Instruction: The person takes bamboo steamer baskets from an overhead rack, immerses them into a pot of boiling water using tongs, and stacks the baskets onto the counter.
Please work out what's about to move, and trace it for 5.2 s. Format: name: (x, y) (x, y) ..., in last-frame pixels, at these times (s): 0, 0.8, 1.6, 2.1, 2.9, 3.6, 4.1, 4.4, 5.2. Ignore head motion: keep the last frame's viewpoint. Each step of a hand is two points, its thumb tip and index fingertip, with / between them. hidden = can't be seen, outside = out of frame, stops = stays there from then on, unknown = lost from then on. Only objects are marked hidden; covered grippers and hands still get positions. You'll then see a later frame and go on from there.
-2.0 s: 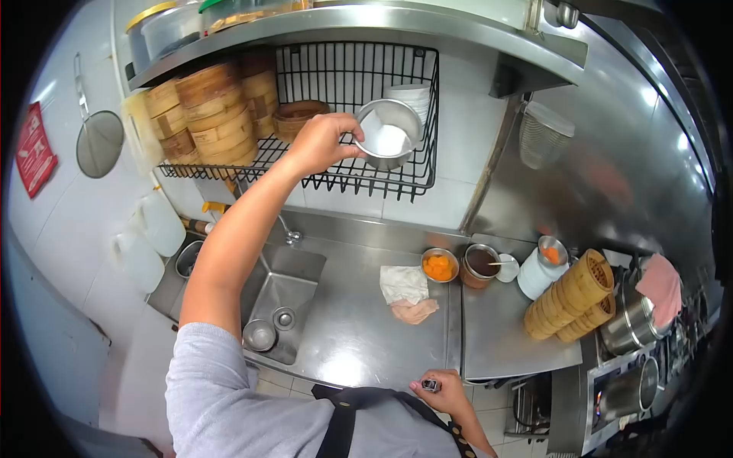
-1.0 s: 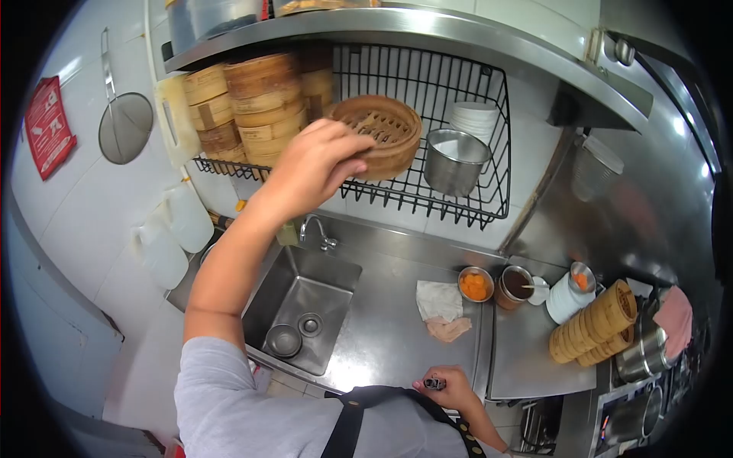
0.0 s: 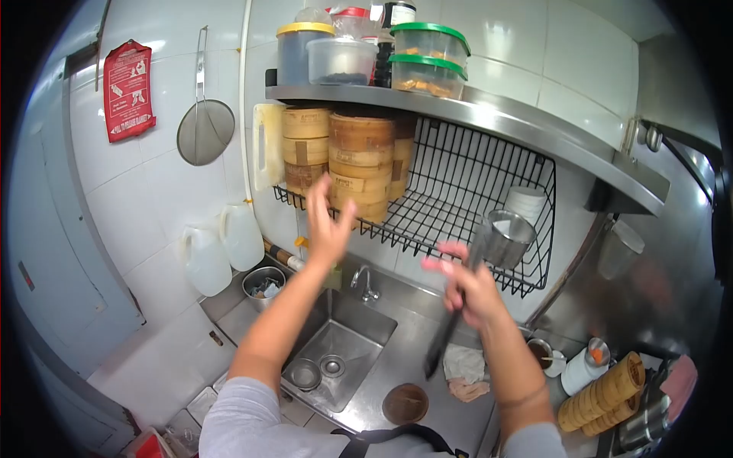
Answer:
metal tongs: (456, 303) (448, 244) (473, 255) (488, 263) (511, 289) (638, 446) hidden hidden hidden
stack of worn bamboo steamer baskets: (361, 164) (408, 178) (423, 176) (441, 178) (464, 189) (654, 330) hidden hidden hidden
left hand: (353, 204)/(329, 179) (406, 208)/(381, 154) (416, 216)/(385, 155) (427, 207)/(404, 152) (443, 237)/(437, 167) (629, 403)/(654, 325) unknown
right hand: (447, 266)/(444, 249) (435, 177)/(437, 187) (449, 197)/(455, 184) (465, 207)/(475, 181) (489, 253)/(514, 201) (653, 418)/(674, 368) unknown

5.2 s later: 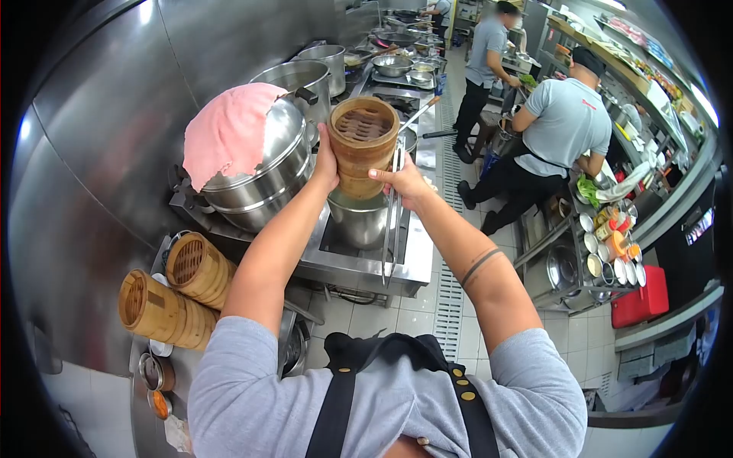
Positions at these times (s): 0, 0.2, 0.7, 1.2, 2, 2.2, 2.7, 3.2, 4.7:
metal tongs: (394, 212) (401, 210) (484, 294) (467, 257) (381, 130) (380, 125) (381, 126) (403, 118) (367, 170)
stack of worn bamboo steamer baskets: (363, 145) (358, 155) (358, 181) (358, 181) (362, 180) (365, 175) (366, 171) (371, 172) (359, 192)
left hand: (318, 124)/(347, 120) (314, 127)/(334, 124) (330, 374)/(322, 369) (301, 388)/(294, 384) (324, 442)/(323, 442) (336, 431)/(333, 430) (354, 415)/(346, 413) (369, 422)/(370, 420) (303, 417)/(303, 415)
right hand: (370, 173)/(387, 155) (375, 177)/(387, 160) (474, 285)/(478, 288) (457, 250)/(463, 251) (365, 105)/(373, 114) (364, 107)/(372, 113) (368, 95)/(371, 106) (384, 86)/(399, 92) (352, 150)/(358, 164)

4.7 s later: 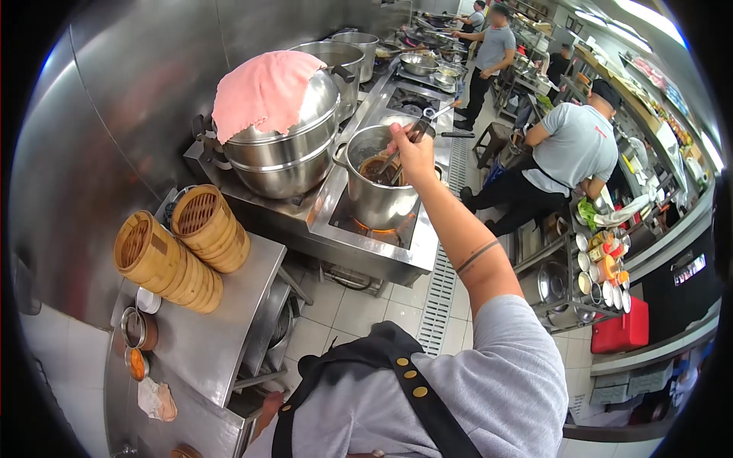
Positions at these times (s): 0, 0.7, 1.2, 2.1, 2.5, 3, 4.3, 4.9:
metal tongs: (404, 147) (436, 137) (423, 126) (439, 137) (442, 138) (444, 144) (444, 136) (443, 126)
left hand: (285, 394)/(285, 392) (311, 395)/(308, 393) (329, 398)/(323, 394) (334, 399)/(327, 400) (330, 386)/(323, 384) (206, 264)/(219, 260) (260, 386)/(254, 382) (311, 420)/(306, 418)
right hand: (394, 125)/(396, 140) (436, 115)/(433, 126) (424, 99)/(425, 107) (442, 109)/(450, 116) (447, 103)/(447, 119) (444, 115)/(451, 134) (451, 101)/(443, 116) (439, 95)/(436, 109)

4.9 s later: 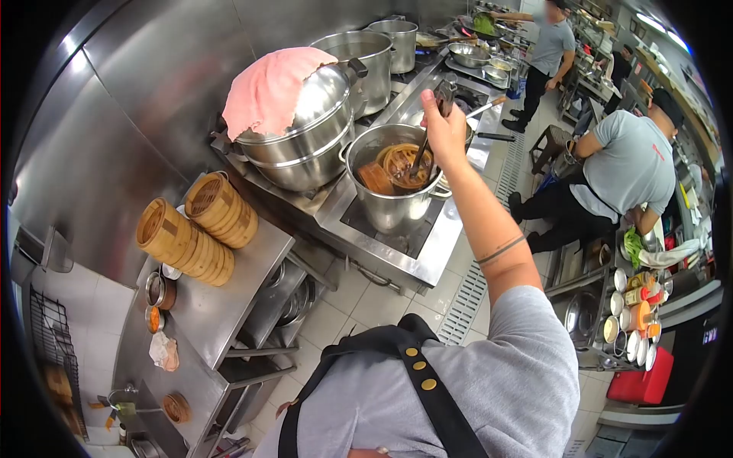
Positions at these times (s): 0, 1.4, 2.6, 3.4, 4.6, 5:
metal tongs: (433, 132) (425, 129) (399, 187) (305, 228) (180, 311) (239, 304)
wet bamboo steamer basket: (407, 165) (393, 160) (360, 126) (294, 149) (171, 327) (211, 297)
left hand: (290, 400)/(288, 397) (304, 393)/(301, 390) (290, 395)/(287, 393) (264, 395)/(263, 392) (220, 336)/(204, 323) (236, 318)/(227, 304)
right hand: (425, 93)/(427, 110) (410, 96)/(421, 113) (384, 214)/(413, 213) (299, 255)/(308, 263) (171, 304)/(179, 308) (235, 295)/(243, 303)

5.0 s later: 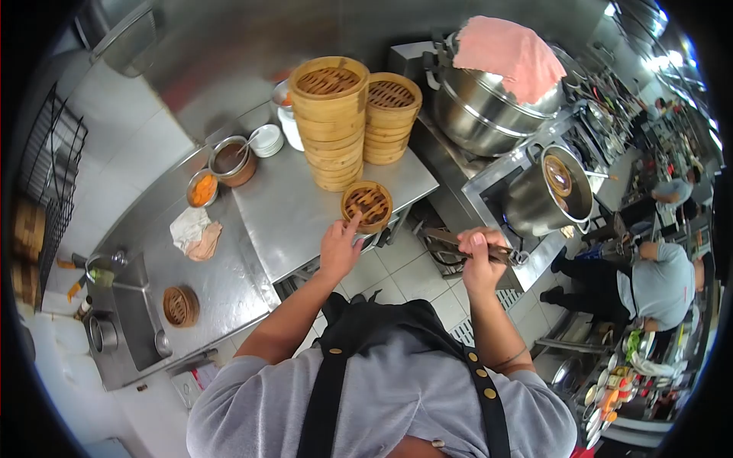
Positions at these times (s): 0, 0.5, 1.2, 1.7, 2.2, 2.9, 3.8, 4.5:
metal tongs: (472, 245) (582, 272) (625, 180) (612, 175) (616, 186) (602, 212) (596, 221) (592, 209)
wet bamboo steamer basket: (366, 207) (410, 174) stops
left hand: (362, 242)/(360, 221) (405, 194)/(403, 182) (349, 327)/(344, 319) (375, 318)/(368, 312) (360, 318)/(355, 313) stops
right hand: (478, 235)/(476, 245) (599, 267)/(591, 276) (633, 165)/(629, 176) (613, 161)/(608, 167) (619, 175)/(615, 178) (595, 231)/(604, 214) (588, 232)/(599, 221) (590, 215)/(594, 213)

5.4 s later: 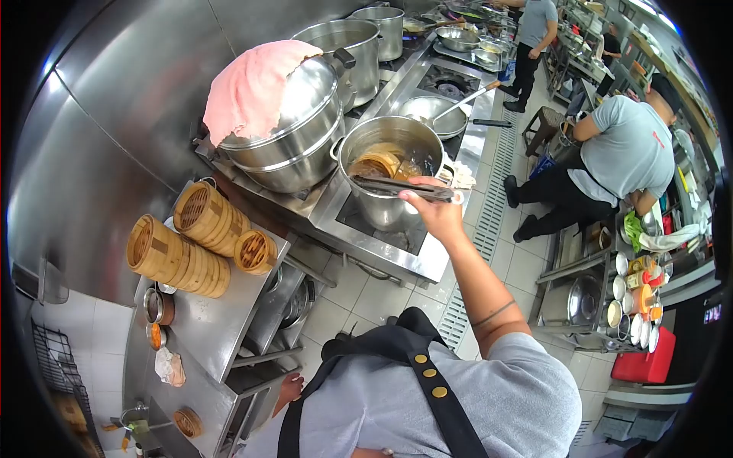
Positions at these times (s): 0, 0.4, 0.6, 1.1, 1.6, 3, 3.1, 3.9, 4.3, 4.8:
metal tongs: (404, 188) (425, 165) (436, 159) (420, 157) (429, 161) (421, 171) (428, 171) (467, 131) (443, 129) (443, 126)
stack of worn bamboo steamer baskets: (381, 165) (380, 165) (383, 158) (392, 152) (392, 150) (377, 158) (372, 156) (332, 169) stops
wet bamboo steamer basket: (381, 160) (375, 161) (379, 154) (387, 148) (391, 144) (387, 150) stops
left hand: (302, 378)/(300, 375) (296, 376)/(296, 371) (302, 385)/(299, 378) (299, 371)/(295, 365) (307, 379)/(303, 375) (309, 369)/(306, 364) (306, 368)/(302, 362) (302, 362)/(299, 356) (311, 384)/(308, 381) (307, 377)/(304, 372)
right hand: (405, 194)/(412, 184) (422, 175)/(431, 161) (433, 168)/(442, 155) (415, 167)/(423, 154) (426, 172)/(435, 157) (418, 186)/(427, 171) (422, 184)/(432, 171) (490, 106)/(483, 107) (447, 85)/(444, 106) (435, 98)/(449, 123)

